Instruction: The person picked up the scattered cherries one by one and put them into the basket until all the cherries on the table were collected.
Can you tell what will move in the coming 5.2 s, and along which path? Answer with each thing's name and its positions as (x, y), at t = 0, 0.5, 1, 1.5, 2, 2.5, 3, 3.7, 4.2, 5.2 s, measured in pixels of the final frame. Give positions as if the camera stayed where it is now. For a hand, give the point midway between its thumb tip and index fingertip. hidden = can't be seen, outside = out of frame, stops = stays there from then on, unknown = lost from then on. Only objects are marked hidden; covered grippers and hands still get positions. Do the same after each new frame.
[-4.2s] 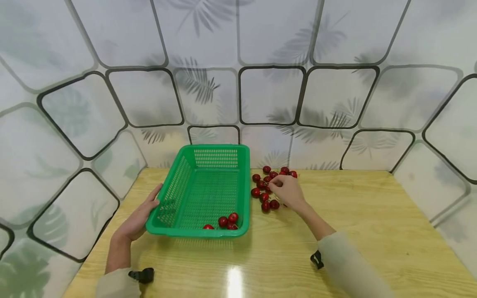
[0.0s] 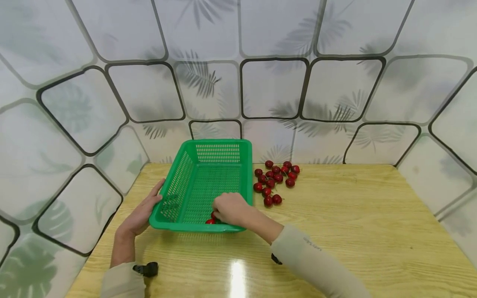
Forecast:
dark red cherry: (279, 178) (279, 178) (279, 178) (279, 178) (279, 178) (279, 178) (279, 178) (279, 178) (278, 177) (270, 172)
right hand: (218, 215) (222, 211) (220, 210) (212, 197) (240, 179) (277, 178) (279, 189) (282, 191) (284, 192) (281, 176)

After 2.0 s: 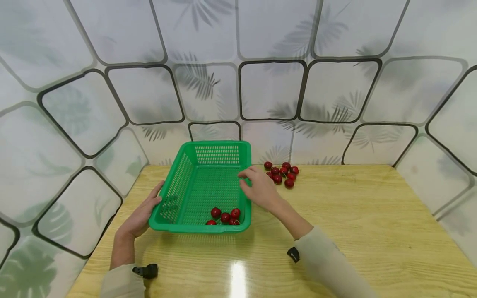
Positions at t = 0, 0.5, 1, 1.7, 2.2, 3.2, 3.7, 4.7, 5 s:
dark red cherry: (277, 179) (277, 179) (277, 179) (277, 179) (277, 178) (269, 173) (247, 168) (221, 196) (221, 199)
right hand: (239, 179) (276, 179) (278, 189) (281, 192) (283, 192) (280, 176) (261, 174) (230, 194) (229, 198)

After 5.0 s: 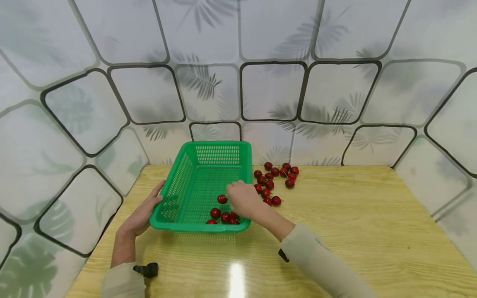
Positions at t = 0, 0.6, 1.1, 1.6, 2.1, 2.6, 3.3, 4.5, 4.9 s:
dark red cherry: (222, 199) (221, 206) (223, 209) stops
right hand: (230, 198) (226, 203) (230, 205) (226, 204) (222, 200) (235, 181) (276, 179) (263, 183) (269, 175)

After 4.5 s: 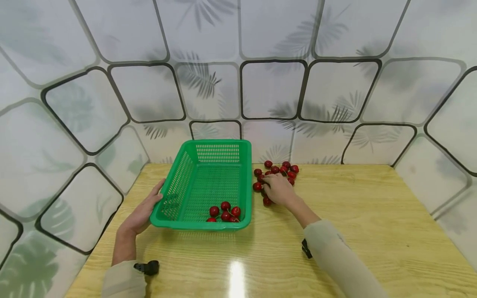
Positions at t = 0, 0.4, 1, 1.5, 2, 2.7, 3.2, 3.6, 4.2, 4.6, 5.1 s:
dark red cherry: (261, 179) (265, 178) (269, 181) (274, 183) (276, 177) (264, 163) (230, 175) (210, 193) (206, 207) (207, 206) hidden
dark red cherry: hidden (270, 187) (275, 190) (282, 188) stops
right hand: (263, 181) (269, 174) (271, 169) (275, 171) (280, 176) (271, 165) (237, 178) (215, 195) (216, 207) (223, 206) (225, 207)

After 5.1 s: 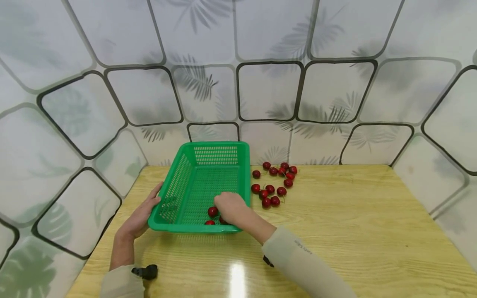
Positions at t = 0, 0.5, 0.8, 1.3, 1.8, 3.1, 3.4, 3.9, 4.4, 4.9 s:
dark red cherry: (270, 189) (270, 189) (270, 189) (270, 189) (270, 189) hidden hidden (269, 167) (255, 160) (221, 180)
right hand: (223, 210) (224, 212) (221, 208) (210, 197) (232, 175) (265, 186) (268, 182) (271, 171) (257, 168) (227, 186)

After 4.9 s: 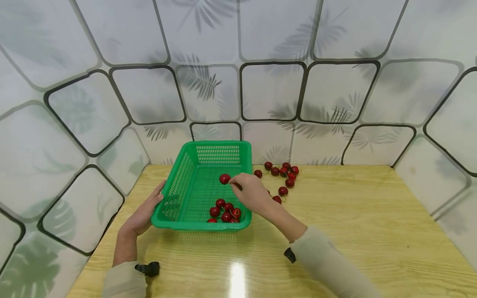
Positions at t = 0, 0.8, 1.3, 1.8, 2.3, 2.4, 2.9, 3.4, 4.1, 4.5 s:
dark red cherry: (224, 179) (206, 201) (206, 211) (206, 215) stops
right hand: (229, 185) (210, 205) (215, 214) (215, 217) (217, 216) (218, 215) (216, 216) (215, 214) (224, 183) (261, 179)

